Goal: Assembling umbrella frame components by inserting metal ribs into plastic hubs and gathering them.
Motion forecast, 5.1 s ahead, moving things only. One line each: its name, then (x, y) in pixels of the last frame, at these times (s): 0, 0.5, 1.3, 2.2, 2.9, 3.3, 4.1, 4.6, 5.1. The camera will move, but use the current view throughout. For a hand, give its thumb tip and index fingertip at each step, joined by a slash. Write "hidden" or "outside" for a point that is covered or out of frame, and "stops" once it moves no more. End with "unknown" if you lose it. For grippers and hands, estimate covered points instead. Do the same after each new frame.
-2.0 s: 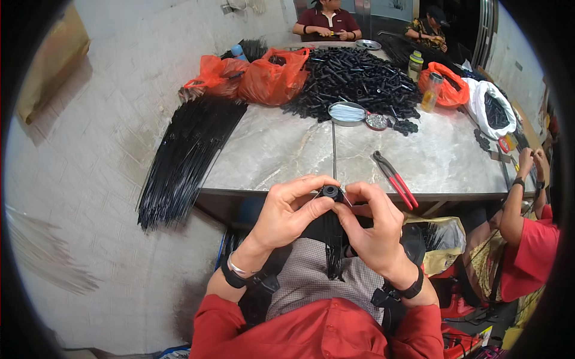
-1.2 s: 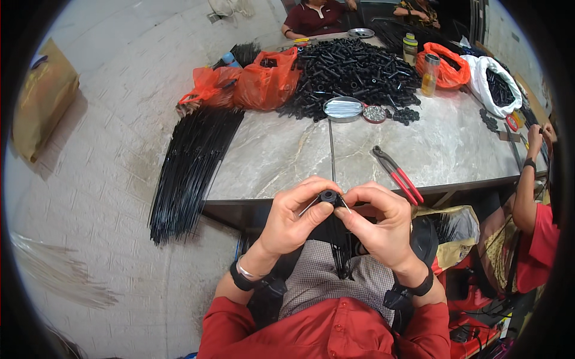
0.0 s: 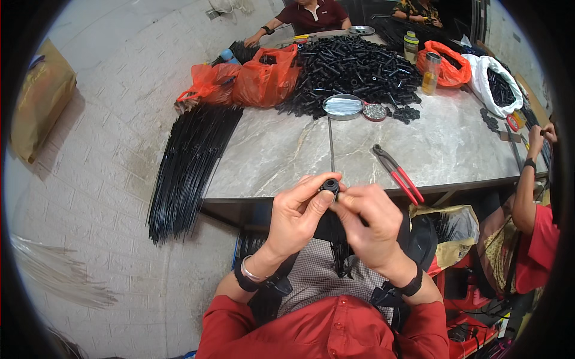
black umbrella hub with wired ribs: (331, 188) (333, 191) (338, 197) (343, 193) (325, 187) (261, 222) (244, 226) (241, 228) (243, 232)
left hand: (332, 194)/(339, 174) (331, 198)/(334, 176) (337, 203)/(344, 185) (347, 210)/(351, 182) (330, 202)/(331, 175) (275, 227)/(274, 208) (262, 236)/(252, 210) (256, 237)/(248, 214) (257, 241)/(253, 215)
right hand: (338, 205)/(343, 196) (334, 207)/(347, 197) (340, 215)/(351, 196) (342, 218)/(346, 199) (333, 211)/(336, 198) (347, 222)/(347, 215) (337, 214)/(336, 214) (369, 196)/(369, 191) (367, 210)/(363, 199)

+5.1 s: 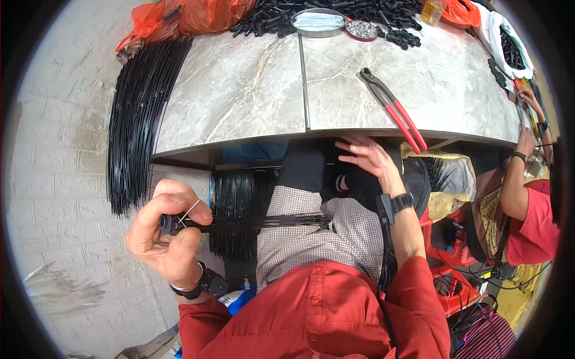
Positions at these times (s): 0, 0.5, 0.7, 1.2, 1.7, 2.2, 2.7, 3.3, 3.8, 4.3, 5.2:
black umbrella hub with wired ribs: (172, 224) (182, 241) (183, 248) (209, 210) (265, 158) (271, 145) (271, 139) (261, 145) (284, 229) (276, 226) (316, 126)
left hand: (196, 229)/(178, 196) (211, 247)/(190, 214) (213, 252)/(192, 224) (233, 219)/(203, 177) (273, 176)/(282, 137) (277, 165)/(283, 118) (277, 154)/(279, 116) (255, 169)/(288, 116) (257, 254)/(314, 170) (261, 246)/(300, 183) (306, 120)/(332, 108)
right hand: (351, 147)/(345, 132) (370, 159)/(365, 127) (369, 191)/(367, 151) (371, 165)/(366, 170) (294, 194)/(312, 149) (275, 179)/(294, 125) (274, 168)/(296, 119) (361, 145)/(344, 145) (327, 253)/(352, 272) (304, 234)/(303, 243) (389, 124)/(399, 105)

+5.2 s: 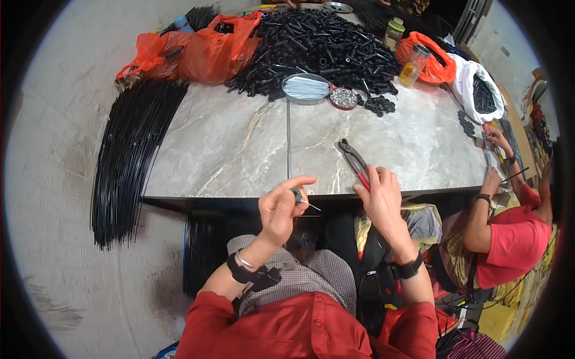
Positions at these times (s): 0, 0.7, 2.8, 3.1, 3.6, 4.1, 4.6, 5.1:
black umbrella hub with wired ribs: (297, 197) (297, 198) (314, 219) (310, 217) (311, 213) (305, 216) (298, 217) (298, 216)
red-handled pincers: (361, 171) (341, 244) (349, 254) (349, 251) (342, 255) (341, 253) (332, 262) (331, 260)
left hand: (290, 193)/(311, 181) (286, 180)/(313, 190) (306, 195)/(331, 208) (301, 197)/(328, 211) (303, 194)/(326, 209) (297, 198)/(319, 213) (288, 197)/(313, 213) (287, 196)/(313, 212)
right hand: (358, 187)/(368, 170) (352, 260)/(345, 245) (349, 278)/(351, 259) (357, 264)/(362, 240) (339, 279)/(346, 259) (337, 273)/(350, 260) (333, 286)/(337, 268) (341, 290)/(331, 274)

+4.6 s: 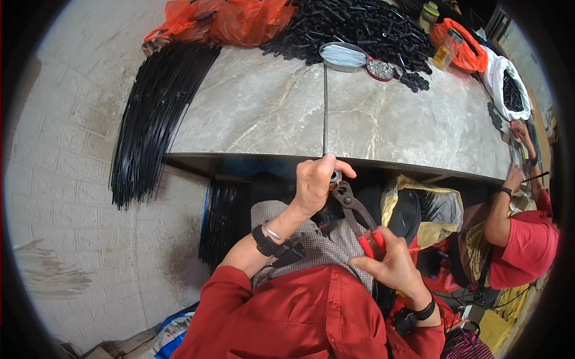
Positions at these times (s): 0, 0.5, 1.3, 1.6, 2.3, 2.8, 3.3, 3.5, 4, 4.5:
black umbrella hub with wired ribs: (335, 177) (336, 175) (330, 170) (328, 171) (307, 143) (301, 133) (324, 147) (325, 148) (321, 156) (315, 164)
red-handled pincers: (364, 228) (365, 225) (359, 230) (358, 231) (362, 219) (400, 143) stops
left hand: (328, 153)/(350, 175) (327, 151)/(350, 174) (322, 147)/(348, 173) (321, 147)/(346, 172) (289, 128)/(330, 137) (302, 136)/(315, 136) (320, 150)/(338, 147) (323, 152)/(341, 148) (318, 160)/(334, 157) (314, 173)/(329, 160)
right hand: (361, 255)/(366, 237) (370, 259)/(361, 242) (372, 246)/(347, 240) (373, 244)/(347, 242) (370, 237)/(370, 219) (407, 152)/(411, 131) (386, 81)/(387, 78) (385, 79)/(387, 78) (395, 64)/(391, 67) (385, 75)/(385, 74)

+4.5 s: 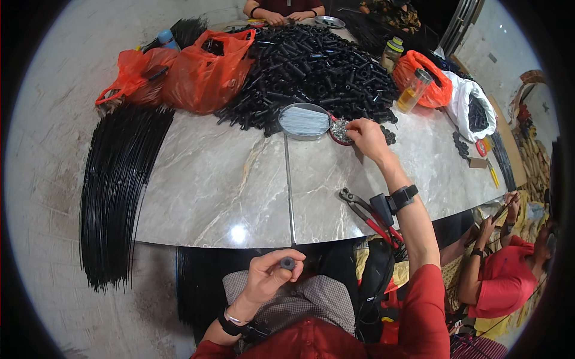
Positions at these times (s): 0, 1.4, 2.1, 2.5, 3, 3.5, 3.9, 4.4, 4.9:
black umbrella hub with wired ribs: (287, 264) (275, 253) (284, 270) (297, 286) (309, 298) (316, 297) (319, 299) (303, 285) (276, 259)
tiny silver metal cap: hidden (352, 167) (319, 255) (308, 289) (319, 299) (325, 300) (326, 300) hidden hidden
left hand: (288, 275)/(302, 255) (278, 261)/(288, 242) (287, 280)/(298, 256) (299, 296)/(308, 270) (310, 308)/(321, 282) (317, 308)/(328, 280) (320, 309)/(329, 280) (297, 291)/(317, 268) (266, 239)/(294, 246)
right hand: (350, 132)/(349, 130) (353, 163)/(350, 165) (322, 257)/(325, 246) (315, 291)/(321, 280) (328, 300)/(334, 292) (334, 301)/(338, 295) (334, 295)/(346, 286) (339, 271)/(351, 238) (374, 230)/(376, 214)

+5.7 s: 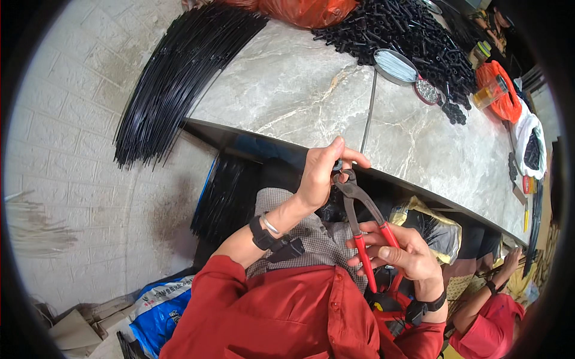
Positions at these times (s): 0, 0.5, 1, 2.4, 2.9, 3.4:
black umbrella hub with wired ribs: (337, 167) (346, 180) (345, 173) hidden hidden (294, 228)
red-handled pincers: (369, 229) (381, 236) (384, 238) (455, 169) (406, 204) (406, 204)
left hand: (334, 136)/(364, 165) (348, 152)/(369, 183) (345, 147)/(369, 174) (406, 209)/(407, 184) (427, 314)/(460, 296) (282, 237)/(281, 227)
right hand: (380, 250)/(364, 226) (387, 252)/(372, 250) (388, 250)/(373, 239) (457, 181)/(465, 166) (387, 205)/(392, 191) (322, 235)/(330, 206)

